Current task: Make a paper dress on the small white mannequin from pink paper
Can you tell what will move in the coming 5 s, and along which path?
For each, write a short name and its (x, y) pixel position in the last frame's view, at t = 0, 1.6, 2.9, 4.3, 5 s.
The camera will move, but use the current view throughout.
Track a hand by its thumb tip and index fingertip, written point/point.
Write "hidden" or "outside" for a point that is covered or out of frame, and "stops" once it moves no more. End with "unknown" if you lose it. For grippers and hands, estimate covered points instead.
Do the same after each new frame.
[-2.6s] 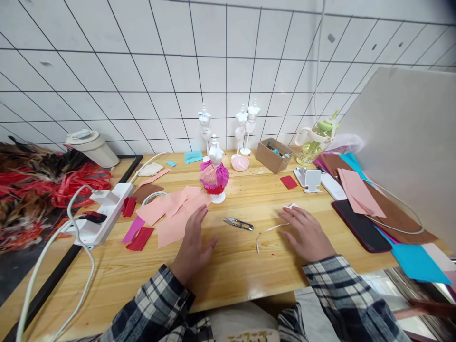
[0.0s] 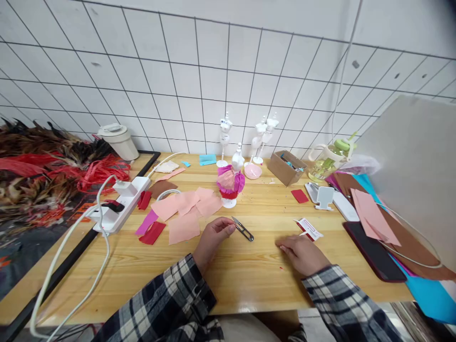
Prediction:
left hand: (236, 226)/(234, 227) (224, 227)/(235, 228) (209, 212)/(213, 204) (224, 228)/(228, 227) (219, 225)/(224, 225)
right hand: (284, 246)/(277, 247) (313, 230)/(317, 211) (226, 224)/(222, 225) (228, 226)/(227, 229) (225, 227)/(222, 225)

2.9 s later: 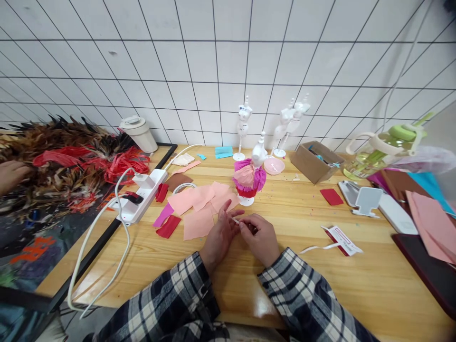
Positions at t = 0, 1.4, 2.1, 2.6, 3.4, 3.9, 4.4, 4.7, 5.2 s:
thin white tape strip: (235, 219) (240, 224) (237, 224) (239, 223) (246, 219) (255, 209) (264, 224) (258, 242) (258, 242)
left hand: (223, 210)/(228, 200) (240, 228)/(244, 227) (235, 224)/(240, 224) (237, 227)/(241, 227) (239, 230)/(239, 234) (237, 230)/(236, 235) (240, 237)/(238, 243) (239, 237)/(236, 242) (247, 239)/(249, 241)
right hand: (242, 224)/(238, 225) (245, 227)/(243, 229) (241, 227)/(237, 224) (242, 227)/(240, 226) (254, 217)/(256, 220) (264, 208)/(263, 209) (266, 206)/(268, 199) (258, 233)/(243, 221) (263, 232)/(258, 233)

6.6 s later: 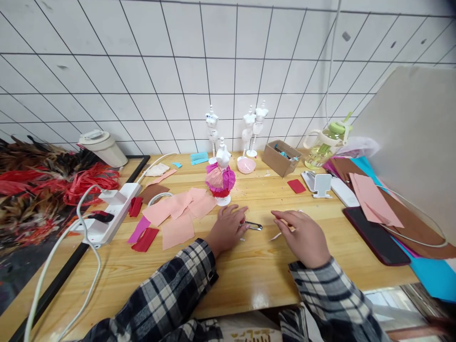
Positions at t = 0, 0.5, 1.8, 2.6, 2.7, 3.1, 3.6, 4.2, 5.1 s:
thin white tape strip: (276, 236) (276, 236) (252, 216) (211, 226) (210, 229) (212, 227) (214, 225) (214, 227) (216, 222)
left hand: (247, 227)/(245, 225) (246, 223)/(246, 219) (260, 215)/(261, 217) (219, 228)/(212, 224) (214, 227)/(205, 223) (213, 228)/(207, 215) (215, 224)/(210, 215) (212, 228)/(209, 226) (206, 222)/(209, 216)
right hand: (279, 218)/(274, 212) (309, 231)/(298, 221) (291, 241)/(283, 228) (224, 232)/(223, 226) (214, 233)/(214, 228) (210, 231)/(212, 230) (214, 227)/(215, 226) (228, 214)/(230, 216) (222, 218)/(222, 218)

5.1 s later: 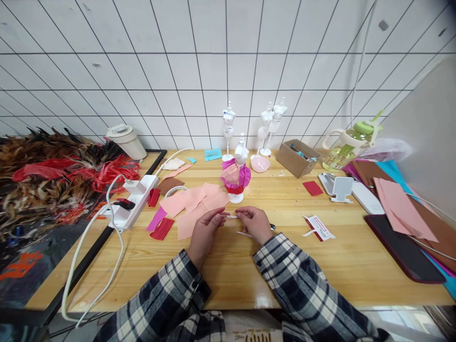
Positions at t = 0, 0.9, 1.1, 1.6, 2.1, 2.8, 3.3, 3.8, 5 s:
thin white tape strip: (244, 234) (244, 234) (244, 234) (244, 234) hidden hidden hidden (246, 234) (273, 161)
thin white tape strip: (230, 217) (243, 207) hidden hidden hidden hidden hidden hidden hidden
left hand: (220, 215)/(223, 210) (202, 205)/(204, 207) (205, 206)/(206, 208) (218, 212)/(222, 213) (228, 221)/(233, 221) (266, 243)/(262, 231) (264, 237)/(263, 224) (237, 217)/(239, 211) (219, 235)/(221, 229)
right hand: (236, 214)/(235, 213) (252, 203)/(250, 200) (261, 200)/(255, 199) (263, 199)/(261, 194) (230, 234)/(229, 223) (275, 217)/(271, 214) (284, 218)/(278, 214) (252, 239)/(251, 235) (274, 167)/(275, 168)

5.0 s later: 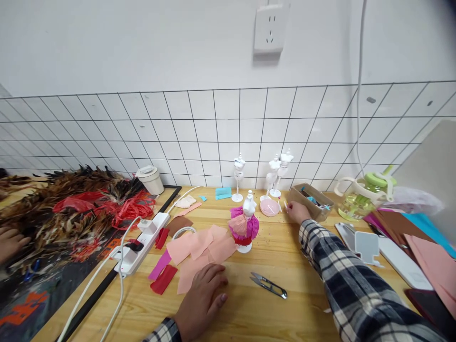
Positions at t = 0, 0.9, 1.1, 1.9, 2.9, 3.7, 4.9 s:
thin white tape strip: (285, 203) (282, 212) (282, 212) hidden hidden hidden hidden
short white tape strip: (333, 309) (333, 309) (333, 309) hidden (333, 309) (329, 290) (303, 313)
left hand: (226, 296)/(228, 286) (226, 297)/(228, 288) (226, 298)/(228, 288) (226, 297)/(227, 287) (227, 292)/(230, 284) (350, 325)/(325, 306) (303, 297)/(302, 296)
right hand: (287, 210)/(288, 211) (317, 187)/(317, 188) (321, 194)/(321, 197) (282, 213)/(283, 216) (333, 282)/(328, 284) (341, 307)/(337, 305) (336, 305)/(338, 271)

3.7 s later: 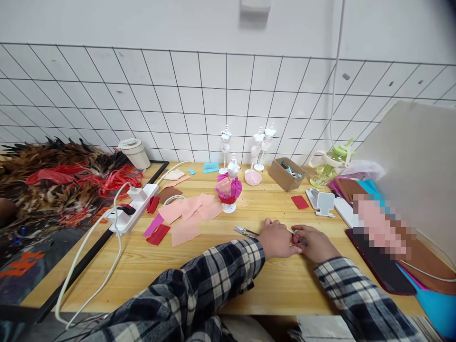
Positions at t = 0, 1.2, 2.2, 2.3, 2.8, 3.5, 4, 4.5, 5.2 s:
short white tape strip: (291, 231) (269, 242) (209, 228) (212, 228) (224, 221) (220, 229) (220, 232) (225, 223) (218, 231)
left hand: (302, 251)/(288, 244) (272, 237)/(271, 237) (209, 230)/(215, 229) (213, 231)/(217, 231) (220, 227)/(218, 225) (220, 231)/(220, 233) (216, 233)/(216, 236) (211, 228)/(211, 226) (220, 237)/(224, 238)
right hand: (299, 245)/(296, 244) (296, 243)/(301, 222) (224, 231)/(220, 231) (225, 230)/(223, 230) (231, 221)/(233, 223) (225, 228)/(225, 231) (224, 233)/(224, 232) (233, 222)/(234, 226) (224, 235)/(221, 235)

